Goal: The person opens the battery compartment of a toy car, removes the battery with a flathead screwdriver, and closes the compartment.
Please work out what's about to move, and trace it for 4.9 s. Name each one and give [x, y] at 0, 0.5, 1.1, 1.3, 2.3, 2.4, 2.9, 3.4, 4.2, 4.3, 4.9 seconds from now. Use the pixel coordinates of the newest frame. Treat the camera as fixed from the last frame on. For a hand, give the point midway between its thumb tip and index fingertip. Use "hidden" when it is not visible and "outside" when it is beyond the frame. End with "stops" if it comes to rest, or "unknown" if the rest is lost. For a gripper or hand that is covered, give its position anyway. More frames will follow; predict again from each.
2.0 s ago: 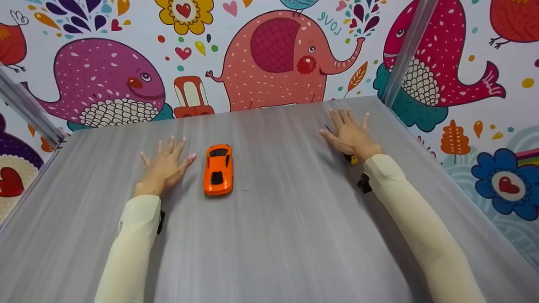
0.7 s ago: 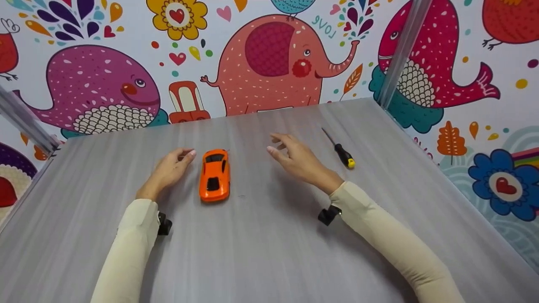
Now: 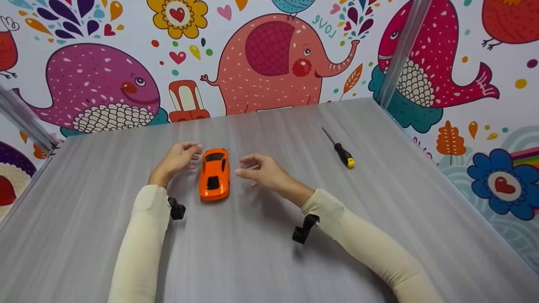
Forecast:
orange toy car: [215, 174] [215, 174] [215, 174] [215, 175] [216, 175] [216, 174] [218, 171] [218, 170] [221, 170] [222, 171] [230, 172]
left hand: [202, 150] [201, 151] [209, 155] [210, 156] [209, 156] [210, 156] [207, 152] [199, 151] [198, 153] [196, 154] [204, 157]
right hand: [237, 171] [231, 177] [227, 185] [226, 186] [224, 186] [225, 185] [228, 182] [231, 180] [238, 178] [236, 179] [235, 184]

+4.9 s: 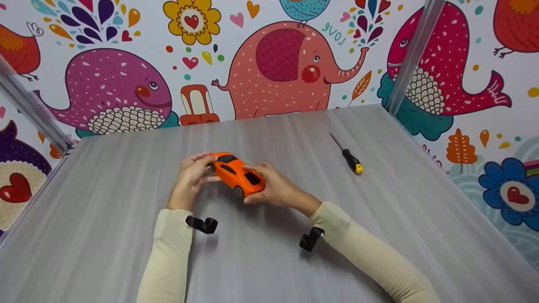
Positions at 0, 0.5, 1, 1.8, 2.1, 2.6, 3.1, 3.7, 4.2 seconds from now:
orange toy car: [238, 175] [247, 178] [256, 178] [262, 178] [265, 182] [270, 184] [271, 183] [267, 178] [266, 178]
left hand: [214, 159] [224, 166] [232, 171] [239, 181] [243, 184] [247, 193] [247, 188] [246, 187] [244, 181]
right hand: [243, 187] [254, 188] [266, 187] [281, 179] [286, 180] [290, 182] [290, 179] [291, 179] [290, 171]

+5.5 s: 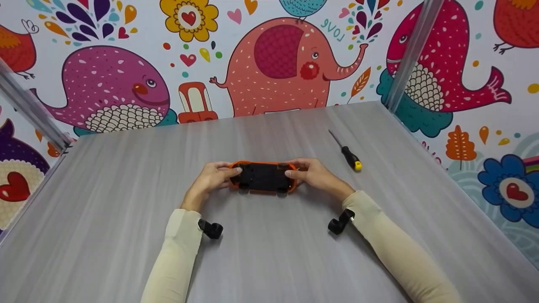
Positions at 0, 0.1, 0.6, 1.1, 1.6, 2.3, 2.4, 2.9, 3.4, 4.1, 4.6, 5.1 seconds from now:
left hand: [238, 172] [239, 172] [239, 170] [237, 167] [236, 164] [238, 162] [238, 161] [241, 160] [246, 167] [246, 164] [251, 167] [255, 167]
right hand: [284, 172] [284, 171] [286, 171] [285, 173] [280, 177] [278, 181] [277, 182] [276, 183] [275, 182] [273, 183] [275, 182] [275, 179]

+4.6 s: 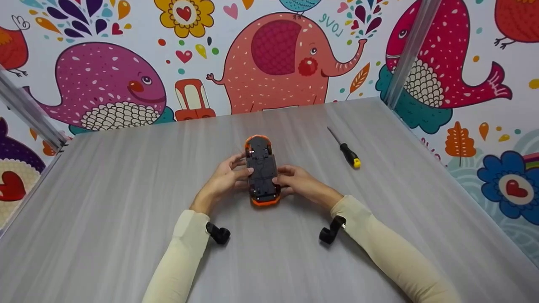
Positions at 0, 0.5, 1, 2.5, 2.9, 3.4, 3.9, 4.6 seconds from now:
left hand: [249, 165] [253, 165] [253, 165] [256, 176] stops
right hand: [273, 180] [273, 177] [274, 176] [274, 178] [274, 178] [275, 176] [279, 167] [274, 169]

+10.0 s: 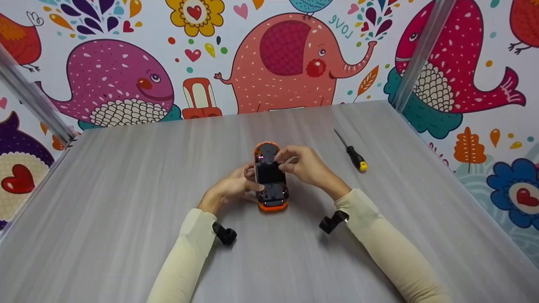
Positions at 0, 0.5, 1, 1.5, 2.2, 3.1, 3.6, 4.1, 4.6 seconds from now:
black battery cover: [270, 173] [270, 171] [276, 160] [276, 148] [290, 137] [304, 141] [307, 149] stops
right hand: [277, 168] [275, 167] [281, 155] [282, 140] [298, 131] [314, 138] [317, 146] stops

